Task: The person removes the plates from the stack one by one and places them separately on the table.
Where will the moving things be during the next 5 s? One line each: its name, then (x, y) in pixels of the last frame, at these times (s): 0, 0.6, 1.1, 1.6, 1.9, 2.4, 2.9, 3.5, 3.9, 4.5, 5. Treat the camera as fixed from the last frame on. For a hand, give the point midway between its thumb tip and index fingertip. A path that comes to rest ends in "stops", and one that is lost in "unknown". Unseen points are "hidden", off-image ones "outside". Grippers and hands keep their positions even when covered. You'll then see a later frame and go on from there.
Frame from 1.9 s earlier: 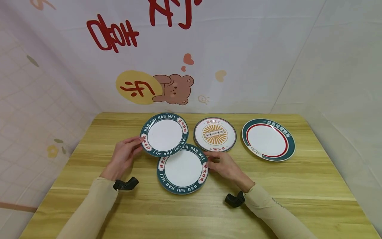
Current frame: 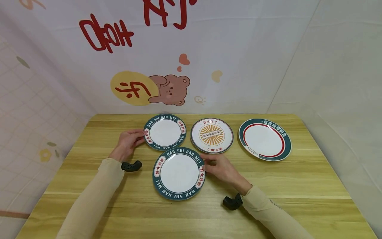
left hand: (143, 132) (144, 133) (143, 135) (140, 136) (140, 139) (147, 152) (154, 164) (155, 170) (154, 173) stops

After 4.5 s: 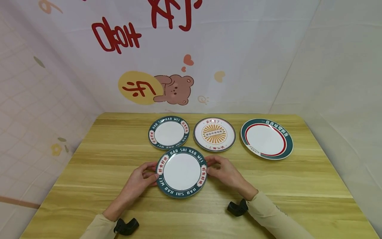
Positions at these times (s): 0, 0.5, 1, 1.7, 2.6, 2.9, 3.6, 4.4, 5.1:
teal-rimmed plate with white lettering: (182, 172) (182, 172) (182, 171) (181, 172) (180, 172) (179, 172) (177, 172) (175, 172) (172, 172)
left hand: (158, 170) (158, 170) (157, 171) (156, 171) (156, 171) (155, 171) (153, 171) (151, 170) (149, 171)

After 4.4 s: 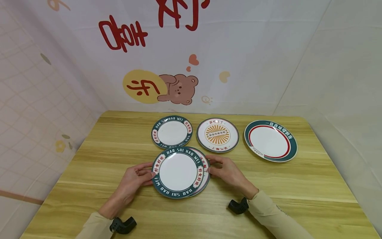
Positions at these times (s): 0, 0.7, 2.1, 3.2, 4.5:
teal-rimmed plate with white lettering: (178, 172) (175, 172) (165, 166) (141, 152) (126, 144)
left hand: (154, 169) (151, 170) (140, 163) (116, 155) (103, 152)

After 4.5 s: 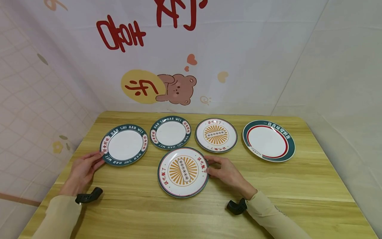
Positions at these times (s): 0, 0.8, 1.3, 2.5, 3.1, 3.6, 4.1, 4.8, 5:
left hand: (101, 153) (100, 144) (101, 140) (93, 142) (109, 144) (133, 152) (151, 161) (158, 166) (158, 167)

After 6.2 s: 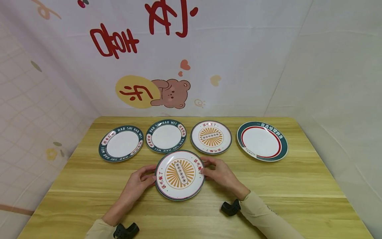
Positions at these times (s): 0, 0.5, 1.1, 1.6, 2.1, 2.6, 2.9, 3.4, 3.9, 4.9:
white plate with orange sunburst: (180, 175) (181, 174) (182, 174) (182, 174) (184, 173) (187, 173) (189, 173) (195, 174) (203, 175) (223, 177)
right hand: (201, 166) (201, 165) (202, 166) (204, 168) (206, 167) (209, 165) (211, 166) (218, 166) (225, 166) (246, 169)

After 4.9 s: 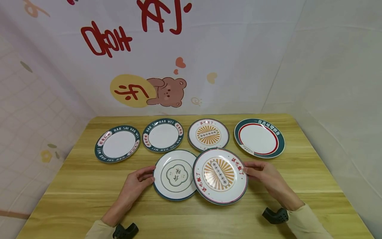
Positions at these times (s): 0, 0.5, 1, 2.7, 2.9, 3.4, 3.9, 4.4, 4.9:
white plate with orange sunburst: (220, 176) (230, 177) (240, 178) (264, 181) (267, 182) (272, 185) (275, 187) stops
right hand: (244, 167) (253, 169) (263, 170) (287, 175) (290, 176) (295, 178) (296, 180) stops

